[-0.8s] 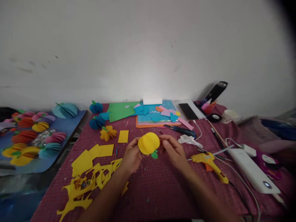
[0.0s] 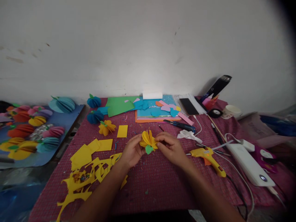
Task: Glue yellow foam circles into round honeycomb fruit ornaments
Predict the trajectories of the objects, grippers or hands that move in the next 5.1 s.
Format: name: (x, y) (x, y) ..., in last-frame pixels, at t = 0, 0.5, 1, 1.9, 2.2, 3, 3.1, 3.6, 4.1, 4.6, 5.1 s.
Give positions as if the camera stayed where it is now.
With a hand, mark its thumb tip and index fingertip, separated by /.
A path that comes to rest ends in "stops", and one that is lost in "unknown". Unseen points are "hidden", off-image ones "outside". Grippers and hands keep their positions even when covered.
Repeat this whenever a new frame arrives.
yellow foam fruit ornament with green leaf: (149, 141) (150, 139) (150, 138) (151, 147) (151, 143) (150, 137) (151, 138) (152, 142) (151, 140) (150, 140) (150, 144)
left hand: (143, 136)/(146, 135) (146, 140)/(144, 136) (147, 140)/(147, 141) (148, 140)/(147, 141) (146, 138)/(144, 138) (145, 138)/(145, 136) (145, 138)/(146, 137) (147, 140)/(147, 139) (147, 144)/(147, 142) (146, 143)/(149, 140) (147, 140)/(147, 141)
right hand: (157, 143)/(155, 143) (158, 141)/(156, 143) (159, 141)/(157, 142) (157, 145)/(157, 145) (160, 143)/(160, 141) (154, 145)/(153, 145) (153, 147)/(153, 143) (157, 143)/(155, 147) stops

